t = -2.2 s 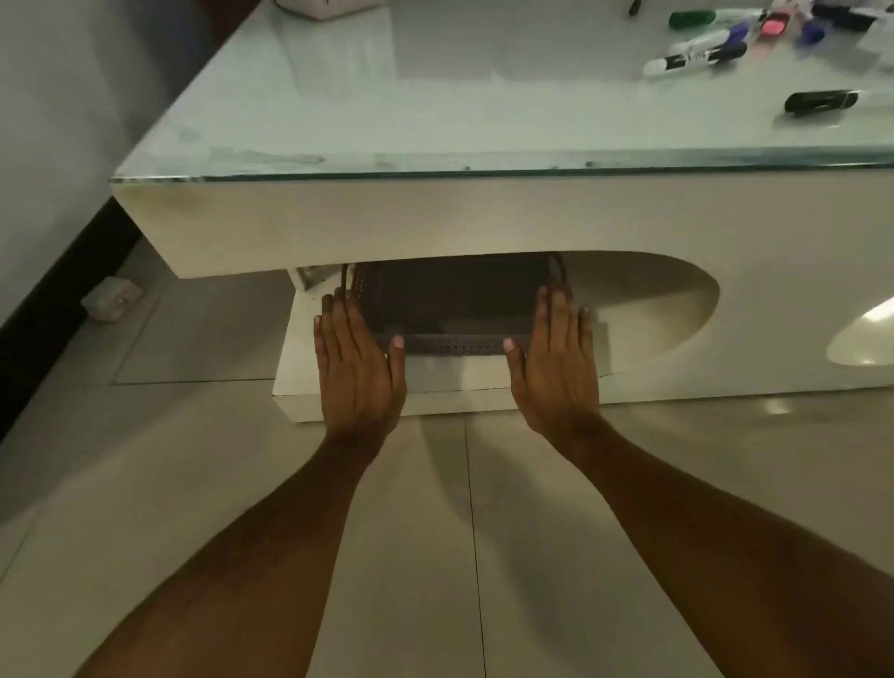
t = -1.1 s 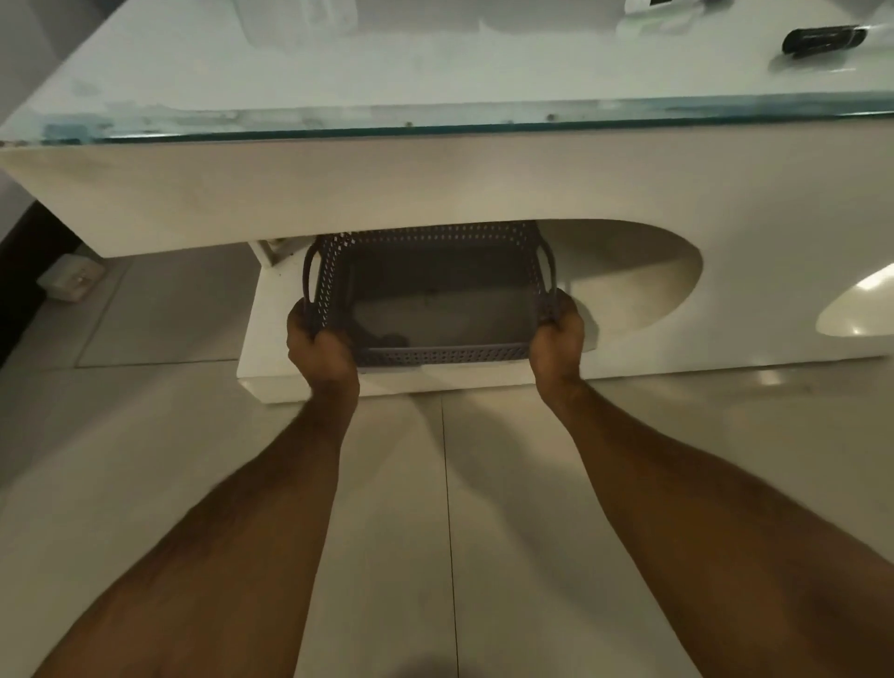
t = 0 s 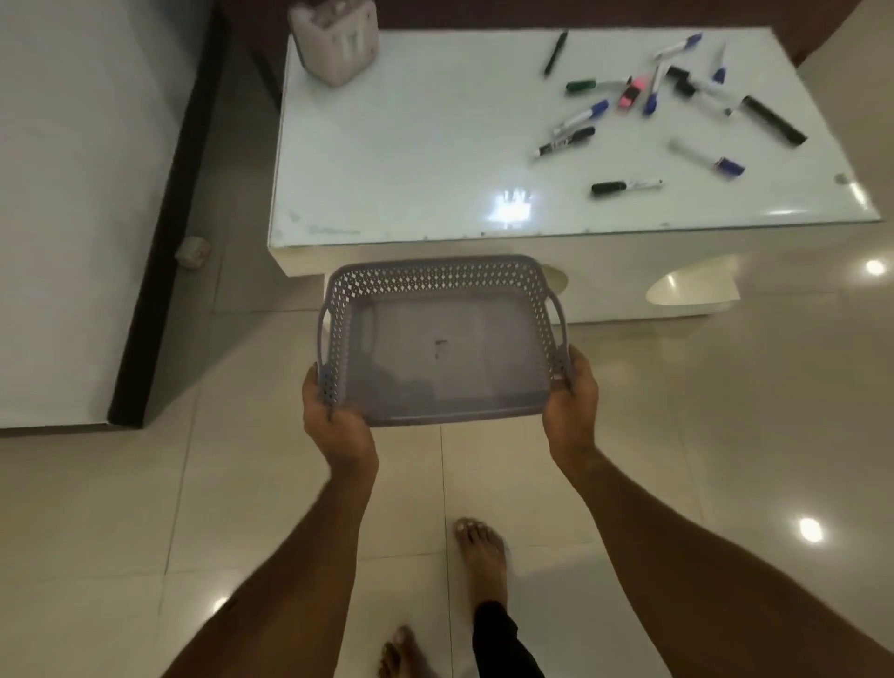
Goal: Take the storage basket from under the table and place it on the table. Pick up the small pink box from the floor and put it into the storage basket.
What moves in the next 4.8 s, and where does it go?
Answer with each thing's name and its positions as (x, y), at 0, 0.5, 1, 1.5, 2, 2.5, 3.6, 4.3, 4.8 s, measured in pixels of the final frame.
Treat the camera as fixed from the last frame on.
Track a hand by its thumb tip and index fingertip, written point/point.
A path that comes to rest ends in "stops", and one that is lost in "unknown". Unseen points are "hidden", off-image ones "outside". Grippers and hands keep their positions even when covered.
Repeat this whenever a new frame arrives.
gray perforated storage basket: (440, 341) (436, 203) (415, 148) (415, 149) (433, 160) stops
small pink box: (193, 252) (193, 252) (193, 252) (193, 252) (193, 252) (193, 252) (193, 252) (188, 241) (151, 142)
left hand: (349, 397)/(337, 366) (345, 254)/(320, 211) (338, 185)/(329, 149) (329, 170)/(328, 156) (327, 143)/(303, 132) (138, 92)/(111, 53) (167, 211)/(154, 212) unknown
right hand: (557, 365)/(546, 352) (570, 218)/(560, 189) (521, 160)/(510, 150) (518, 160)/(512, 139) (503, 136)/(524, 120) (252, 60)/(290, 31) (178, 199)/(183, 182) (194, 236)/(200, 230) (161, 135)/(171, 137)

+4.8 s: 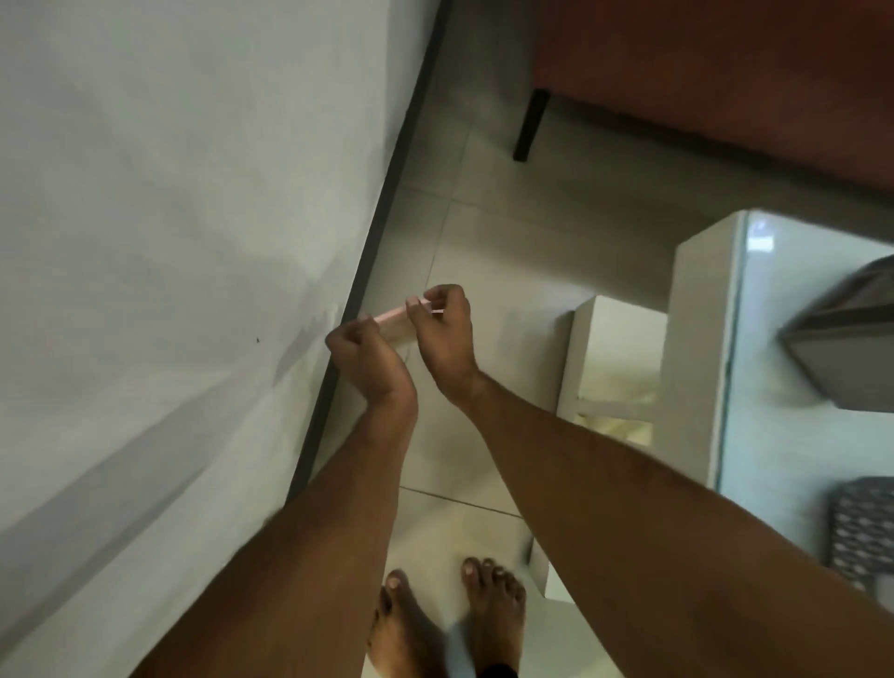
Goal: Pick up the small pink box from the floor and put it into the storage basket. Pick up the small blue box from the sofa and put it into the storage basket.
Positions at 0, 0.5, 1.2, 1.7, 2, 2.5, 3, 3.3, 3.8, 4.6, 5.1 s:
small pink box: (400, 317) (619, 304) outside outside outside outside stops
left hand: (366, 315)/(359, 314) (602, 316)/(588, 270) outside outside outside unknown
right hand: (416, 304)/(425, 297) (701, 326)/(697, 267) outside outside outside outside unknown

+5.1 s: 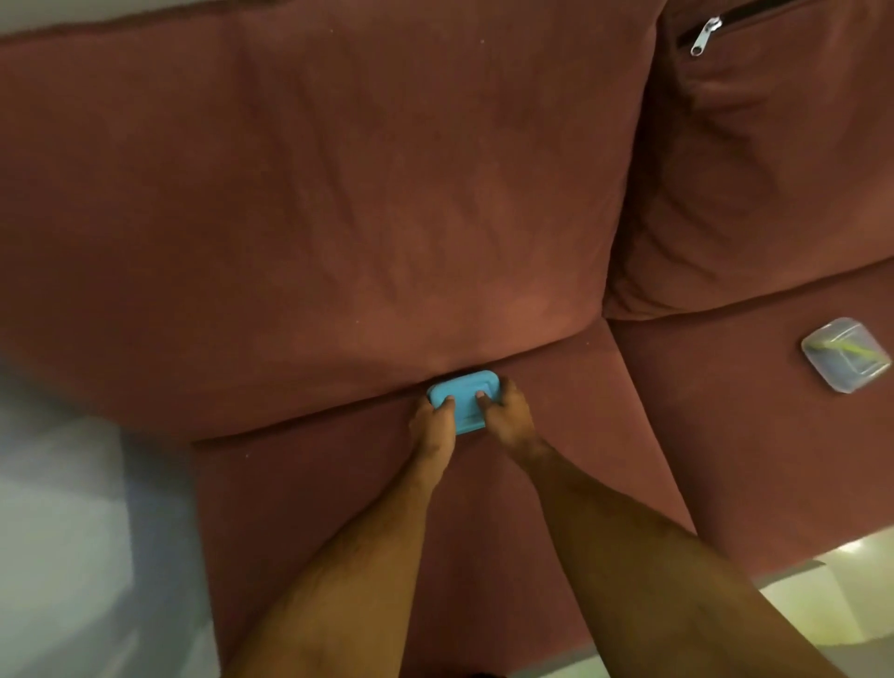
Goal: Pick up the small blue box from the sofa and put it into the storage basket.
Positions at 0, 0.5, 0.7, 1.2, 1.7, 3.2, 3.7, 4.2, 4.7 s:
small blue box with pale lid: (465, 400) (442, 433) (411, 500) outside outside outside outside outside hidden
left hand: (449, 398)/(437, 403) (409, 419)/(416, 429) (360, 469)/(378, 465) outside outside outside outside outside outside
right hand: (478, 396)/(489, 390) (477, 406)/(476, 413) (463, 468)/(447, 459) outside outside outside outside outside outside

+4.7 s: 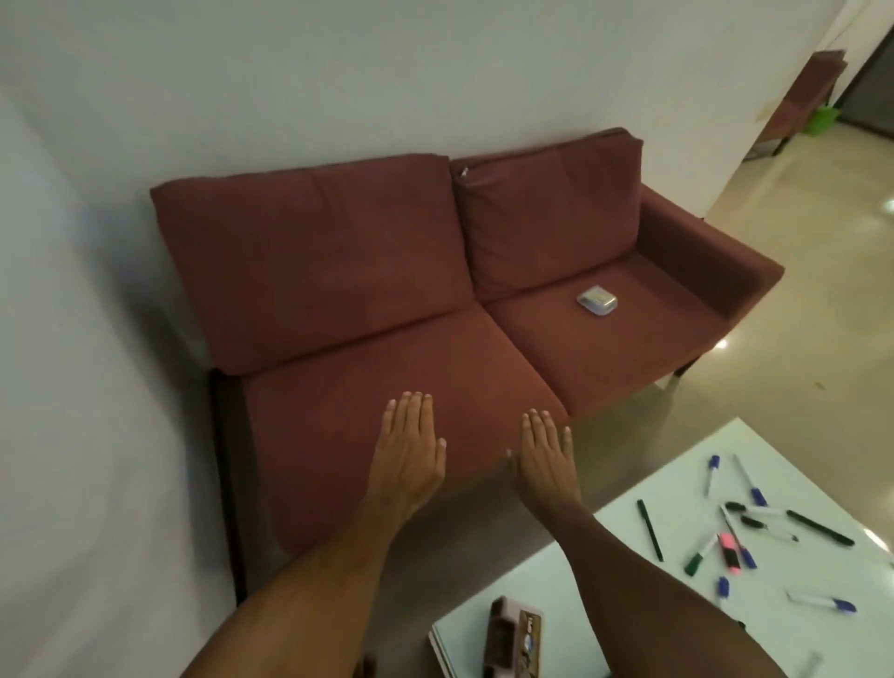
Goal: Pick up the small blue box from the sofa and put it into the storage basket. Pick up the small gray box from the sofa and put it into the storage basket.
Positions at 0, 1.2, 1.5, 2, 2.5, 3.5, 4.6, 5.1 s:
small clear box with gray lid: (596, 301) (596, 301) (596, 301) (596, 301) (600, 299) (588, 263) (433, 266) (396, 304)
left hand: (440, 437)/(424, 396) (531, 233)/(513, 222) (555, 228)/(543, 212) (581, 258)/(568, 247) (594, 283)/(580, 280) (581, 261)/(569, 254) (420, 277)/(405, 259) (382, 320)/(362, 297)
right hand: (512, 458)/(530, 426) (580, 252)/(595, 245) (593, 245)/(608, 240) (612, 270)/(625, 266) (613, 291)/(612, 305) (601, 268)/(604, 264) (449, 276)/(446, 261) (415, 315)/(410, 293)

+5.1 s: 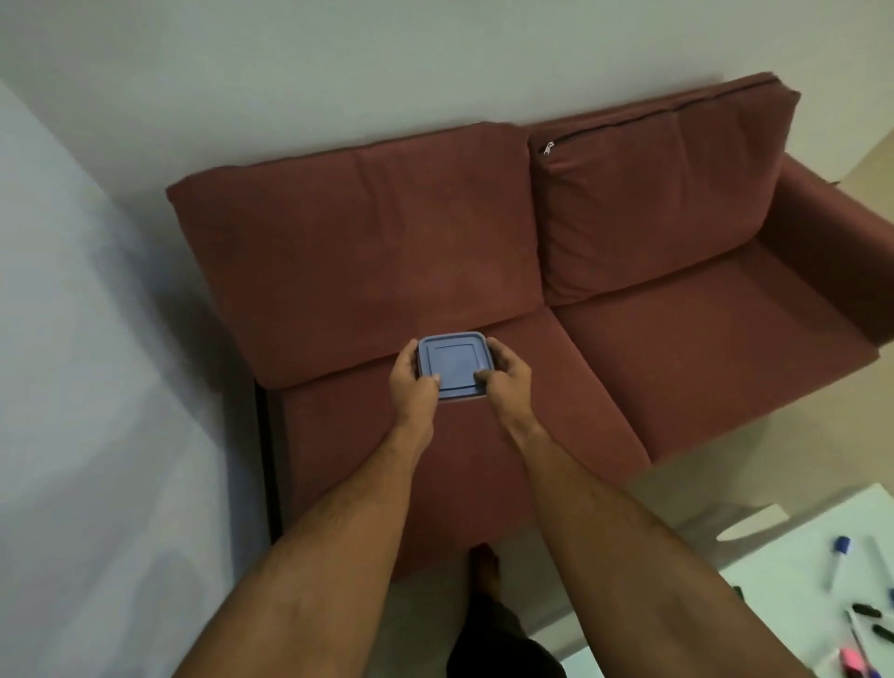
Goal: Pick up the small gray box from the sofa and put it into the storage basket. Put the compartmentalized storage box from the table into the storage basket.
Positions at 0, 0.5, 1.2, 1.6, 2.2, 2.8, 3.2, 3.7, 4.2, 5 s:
small clear box with gray lid: (455, 365) (428, 525) outside outside outside outside outside stops
left hand: (437, 383)/(413, 346) (402, 546)/(384, 485) outside outside outside outside outside outside outside outside
right hand: (479, 380)/(475, 349) (456, 547)/(456, 503) outside outside outside outside outside outside outside outside

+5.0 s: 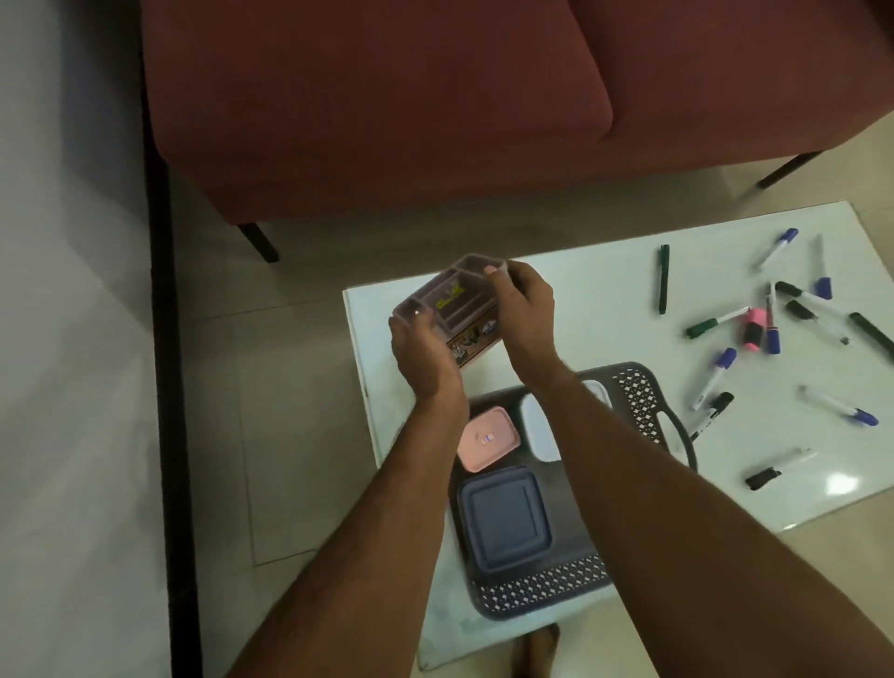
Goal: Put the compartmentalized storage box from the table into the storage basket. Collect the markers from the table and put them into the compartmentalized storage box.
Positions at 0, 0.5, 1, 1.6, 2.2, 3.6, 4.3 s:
pink compartmentalized storage box: (454, 310) (606, 386) (653, 488) (617, 492) (611, 489) (583, 503) (583, 503)
white marker with blue cap: (714, 377) (714, 377) (714, 377) (714, 377) (714, 377) (714, 377) (729, 364)
left hand: (426, 316)/(428, 303) (574, 414)/(553, 359) (650, 534)/(615, 472) (619, 541)/(591, 479) (603, 532)/(567, 478) (720, 447)/(690, 421) (721, 382)/(708, 367)
right hand: (496, 274)/(485, 276) (674, 388)/(674, 354) (721, 473)/(704, 450) (675, 478)/(657, 455) (670, 476)/(658, 450) (760, 439)/(725, 429) (726, 327)/(706, 312)

